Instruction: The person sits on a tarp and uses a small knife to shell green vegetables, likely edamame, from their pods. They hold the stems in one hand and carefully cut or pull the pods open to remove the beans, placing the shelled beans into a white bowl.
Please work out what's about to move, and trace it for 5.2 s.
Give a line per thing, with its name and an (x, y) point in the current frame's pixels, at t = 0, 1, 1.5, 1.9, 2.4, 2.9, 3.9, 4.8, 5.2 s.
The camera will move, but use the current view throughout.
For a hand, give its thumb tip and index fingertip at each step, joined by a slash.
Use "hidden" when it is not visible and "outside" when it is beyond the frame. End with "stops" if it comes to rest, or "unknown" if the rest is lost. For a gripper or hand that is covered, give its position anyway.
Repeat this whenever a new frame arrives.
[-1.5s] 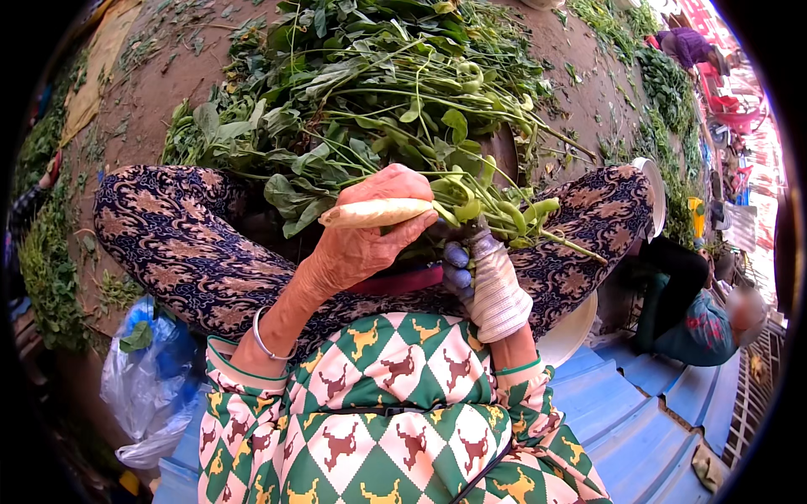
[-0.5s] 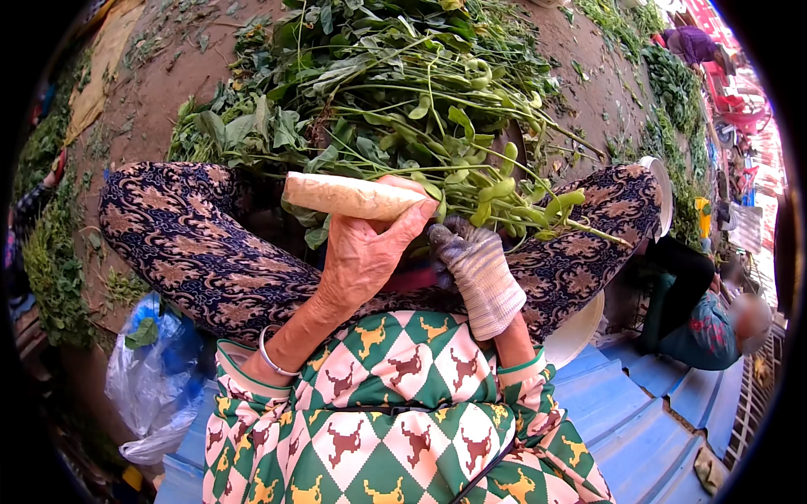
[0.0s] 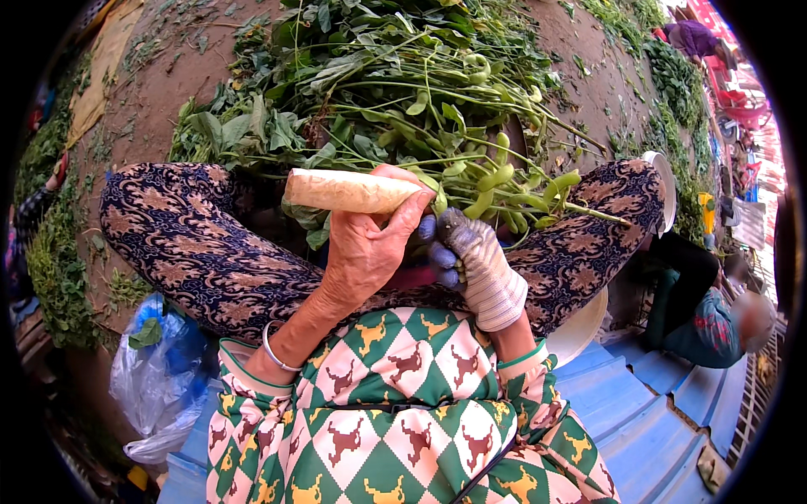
long pale piece of flatbread: (354, 192) (372, 186) (382, 189) (405, 195) (407, 190) (382, 192) (390, 199) (381, 226) (369, 239)
leafy soybean stalk with pods: (485, 189) (479, 193) (483, 196) (479, 200) (483, 205) (474, 198) (480, 195) (486, 205) (500, 181)
left hand: (420, 198)/(425, 194) (431, 205)/(424, 204) (430, 210)/(423, 207) (436, 218)/(424, 217) (437, 218)/(427, 212) (428, 212)/(425, 209) (431, 216)/(429, 211) (415, 229)/(416, 206) (401, 199)/(408, 181)
right hand: (444, 215)/(427, 234) (435, 219)/(440, 236) (443, 210)/(434, 229) (445, 223)/(442, 243) (430, 242)/(436, 255) (420, 243)/(425, 236) (432, 226)/(434, 236) (461, 240)/(432, 243) (507, 272)/(478, 253)

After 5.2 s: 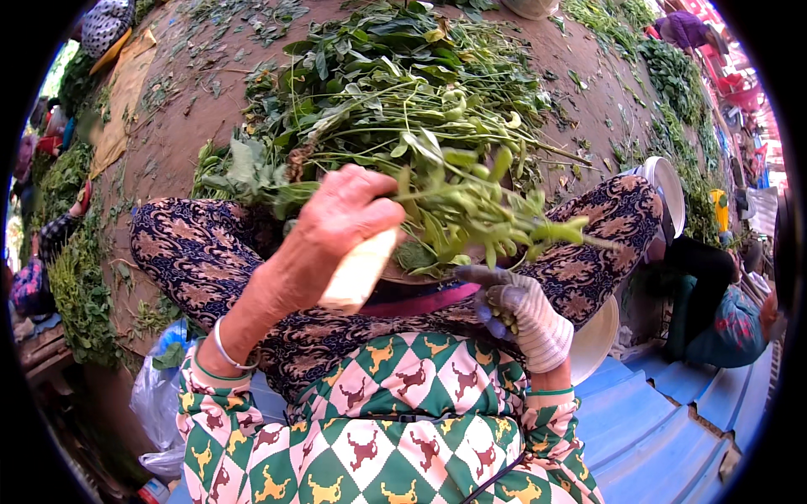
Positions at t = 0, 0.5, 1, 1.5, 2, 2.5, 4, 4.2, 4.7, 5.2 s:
long pale piece of flatbread: (359, 268) (102, 141) (209, 207) (386, 234) (380, 198) (381, 128) (431, 175) (420, 146) (336, 170) (386, 184)
leafy soybean stalk with pods: (473, 208) (141, 77) hidden hidden hidden hidden hidden hidden hidden hidden
long branching soybean stalk with pods: hidden (440, 204) (440, 204) (440, 204) (460, 184) (454, 146) (484, 176) (483, 172) (443, 166) (456, 167)
left hand: (386, 232)/(389, 217) (114, 145)/(117, 131) (274, 200)/(278, 189) (440, 241)/(439, 235) (457, 218)/(456, 211) (424, 160)/(423, 152) (488, 199)/(489, 193) (485, 184)/(490, 184) (415, 181)/(418, 173) (456, 177)/(452, 167)
right hand: (496, 292)/(469, 277) (600, 317)/(591, 314) (633, 262)/(620, 252) (496, 252)/(499, 253) (521, 224)/(499, 244) (516, 187)/(505, 192) (479, 214)/(476, 224) (501, 206)/(479, 224) (499, 200)/(466, 213) (487, 218)/(462, 220)

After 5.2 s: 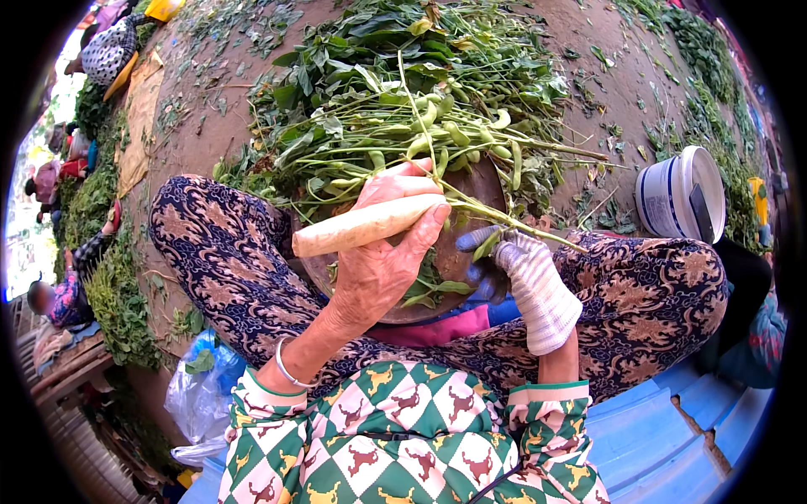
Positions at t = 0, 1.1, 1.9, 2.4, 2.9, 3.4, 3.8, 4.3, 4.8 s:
long pale piece of flatbread: (368, 224) (364, 215) (369, 228) (379, 235) (369, 226) (359, 216) (353, 220) (357, 239) (368, 249)
long branching soybean stalk with pods: (451, 193) (445, 205) (448, 206) (450, 208) (449, 209) (447, 221) stops
left hand: (446, 210)/(441, 199) (438, 230)/(439, 227) (441, 243)/(438, 235) (440, 245)/(441, 240) (435, 246)/(441, 240) (431, 251)/(436, 246) (429, 243)/(435, 236) (434, 251)/(434, 245) (442, 257)/(438, 255)
right hand: (492, 242)/(466, 244) (447, 251)/(443, 264) (438, 259)/(449, 259) (442, 253)/(444, 262) (456, 253)/(449, 273) (453, 257)/(440, 274) (455, 288)/(432, 282) (449, 263)/(435, 283) (474, 261)/(448, 289)

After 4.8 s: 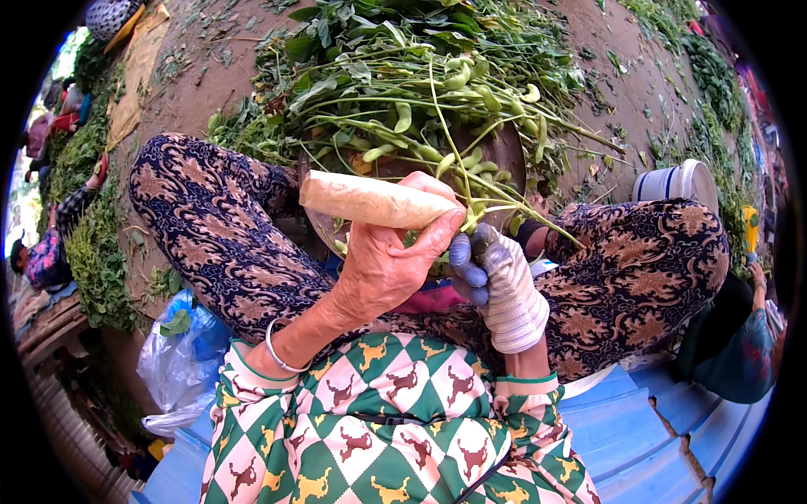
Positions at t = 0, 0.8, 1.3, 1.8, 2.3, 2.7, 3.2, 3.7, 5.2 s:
long pale piece of flatbread: (376, 200) (380, 196) (388, 156) (340, 179) (359, 249) (341, 218) (354, 218) (367, 219) (397, 162)
long branching soybean stalk with pods: (469, 178) (468, 182) (466, 182) (451, 181) (446, 183) (443, 184) (448, 180) (456, 180) (482, 184)
left hand: (456, 217)/(452, 213) (450, 228)/(447, 224) (441, 182)/(437, 176) (419, 191)/(424, 186) (426, 235)/(421, 222) (416, 231)/(414, 227) (422, 234)/(420, 231) (431, 241)/(426, 237) (454, 183)/(450, 168)
right hand: (488, 226)/(456, 255) (468, 226)/(442, 248) (460, 235)/(434, 243) (432, 293)/(410, 299) (447, 231)/(439, 256) (435, 244)/(427, 250) (424, 247)/(435, 241) (428, 255)/(431, 248) (434, 268)/(418, 262)

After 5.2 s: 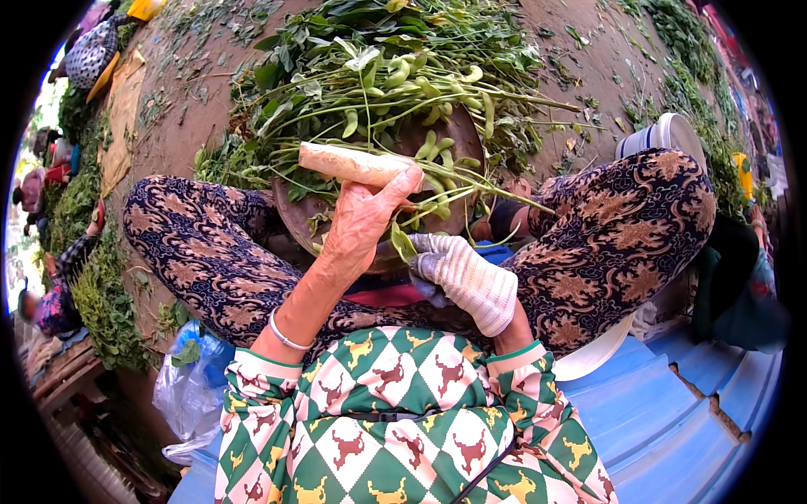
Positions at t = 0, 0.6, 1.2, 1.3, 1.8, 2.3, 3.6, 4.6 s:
long pale piece of flatbread: (357, 166) (343, 187) (342, 189) (346, 195) (357, 197) (358, 193) (336, 190) (350, 195)
long branching soybean stalk with pods: (441, 171) (427, 185) (422, 194) (422, 194) (423, 195) (428, 204) (423, 193) (431, 189)
left hand: (412, 175)/(410, 163) (418, 199)/(419, 191) (418, 211)/(414, 201) (419, 212)/(414, 204) (420, 214)/(414, 203) (422, 218)/(422, 210) (408, 205)/(408, 198) (417, 212)/(419, 209)
right hand: (408, 261)/(394, 259) (469, 235)/(461, 239) (442, 243)/(446, 243) (439, 245)/(444, 245) (438, 238)/(440, 241) (459, 238)/(449, 230) (448, 260)/(426, 234) (450, 252)/(434, 237)

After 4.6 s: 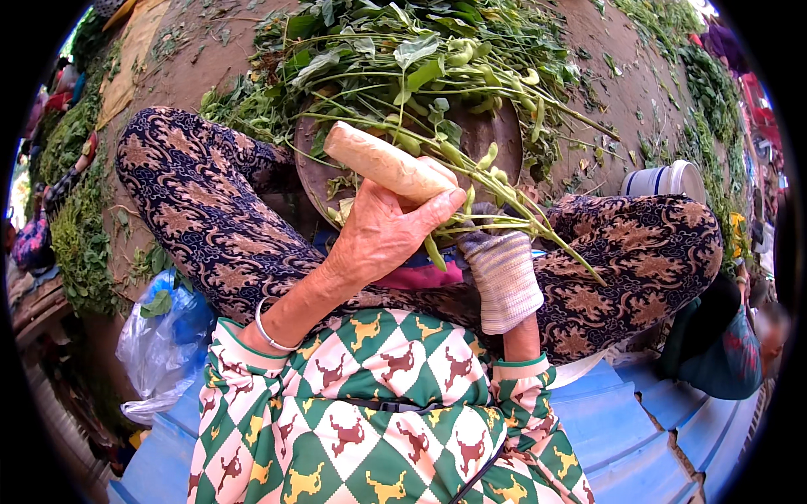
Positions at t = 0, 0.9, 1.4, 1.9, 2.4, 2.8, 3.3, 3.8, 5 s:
long pale piece of flatbread: (390, 164) (390, 159) (379, 166) (363, 152) (388, 164) (380, 176) (420, 143) (411, 152) (402, 159)
long branching soybean stalk with pods: (477, 178) (486, 179) (473, 188) (468, 190) (461, 207) (463, 210) (464, 218) (486, 196) (482, 181)
left hand: (458, 197)/(458, 195) (454, 195)/(455, 195) (448, 205)/(450, 201) (433, 196)/(435, 194) (448, 217)/(445, 213) (443, 227)/(437, 220) (459, 179)/(457, 176) (472, 180)/(478, 176) (464, 188)/(459, 182)
right hand: (466, 244)/(453, 226) (467, 230)/(461, 246) (449, 240)/(451, 218) (470, 230)/(458, 211) (451, 235)/(450, 212) (451, 236)/(444, 211) (471, 205)/(460, 198) (469, 247)/(440, 281) (445, 214)/(449, 210)

